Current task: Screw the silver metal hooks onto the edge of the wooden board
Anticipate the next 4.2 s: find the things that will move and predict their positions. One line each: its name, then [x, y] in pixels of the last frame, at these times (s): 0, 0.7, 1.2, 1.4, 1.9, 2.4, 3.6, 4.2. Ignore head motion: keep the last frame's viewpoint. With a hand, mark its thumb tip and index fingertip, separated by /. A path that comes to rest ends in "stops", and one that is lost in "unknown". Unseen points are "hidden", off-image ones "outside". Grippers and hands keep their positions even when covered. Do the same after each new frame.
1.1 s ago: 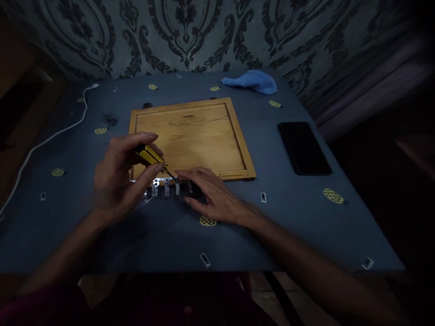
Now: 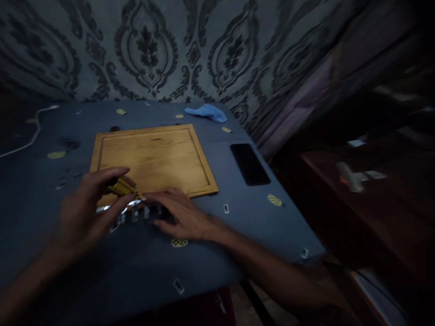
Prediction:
left hand: [134, 197]/[130, 170] [129, 194]/[119, 165] [131, 197]/[128, 168] [135, 198]/[134, 170] [134, 199]/[135, 172] [131, 197]/[121, 171] [132, 200]/[120, 175] [135, 200]/[126, 176]
right hand: [153, 222]/[141, 197] [154, 219]/[139, 197] [155, 218]/[139, 196] [156, 216]/[141, 196] [157, 214]/[142, 198] [155, 212]/[140, 198] stops

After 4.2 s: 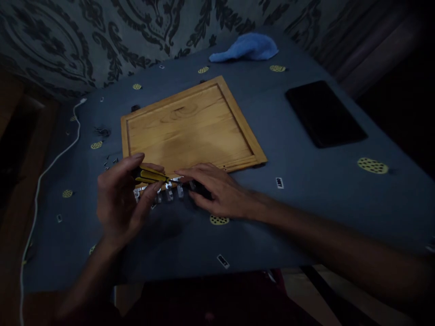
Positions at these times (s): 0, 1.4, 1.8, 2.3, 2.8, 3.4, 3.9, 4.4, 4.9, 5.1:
yellow and black screwdriver: [156, 177] [153, 177] [150, 175] [151, 175] [157, 177] [144, 175] [153, 177] [156, 178] [146, 177] [149, 177]
left hand: [164, 184]/[142, 159] [167, 185]/[138, 158] [164, 185]/[133, 155] [165, 185]/[135, 157] [166, 186]/[137, 162] [162, 183]/[123, 153] [166, 187]/[139, 160] [161, 186]/[143, 167] [161, 182]/[133, 154] [165, 185]/[136, 156]

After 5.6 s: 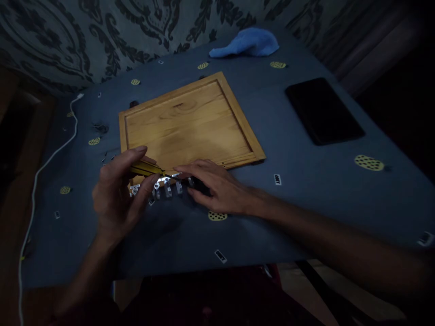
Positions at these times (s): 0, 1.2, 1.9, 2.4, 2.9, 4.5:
left hand: [162, 181]/[139, 154] [161, 182]/[154, 153] [161, 178]/[149, 151] [162, 175]/[141, 150] [165, 183]/[150, 154] [162, 179]/[155, 153]

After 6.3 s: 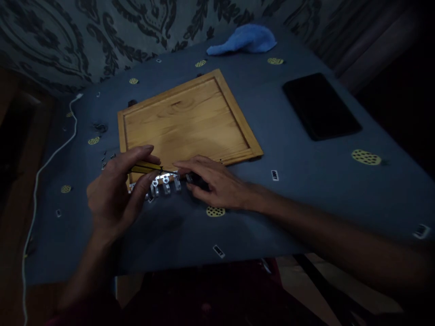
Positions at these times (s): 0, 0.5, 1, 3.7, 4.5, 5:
left hand: [156, 172]/[149, 149] [153, 175]/[141, 148] [157, 178]/[144, 152] [155, 174]/[148, 148] [154, 169]/[150, 138] [155, 171]/[154, 140]

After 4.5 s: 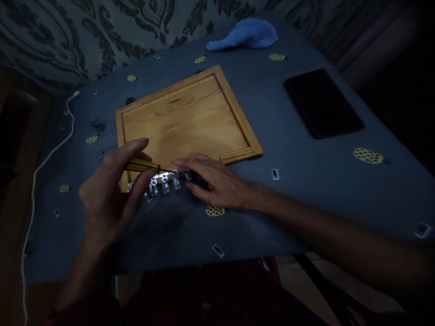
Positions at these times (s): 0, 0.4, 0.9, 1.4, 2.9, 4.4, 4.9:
yellow and black screwdriver: [149, 166] [148, 166] [149, 166] hidden [146, 172] stops

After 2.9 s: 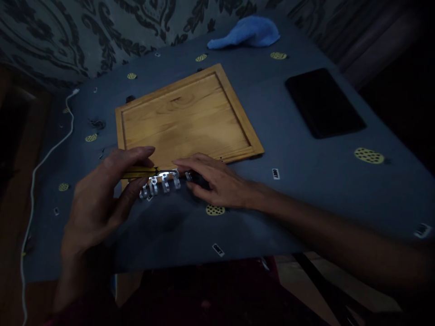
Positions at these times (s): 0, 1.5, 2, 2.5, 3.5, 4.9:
left hand: [146, 179]/[153, 147] [146, 176]/[144, 142] [147, 173]/[144, 148] [148, 174]/[148, 145] [153, 175]/[156, 151] unknown

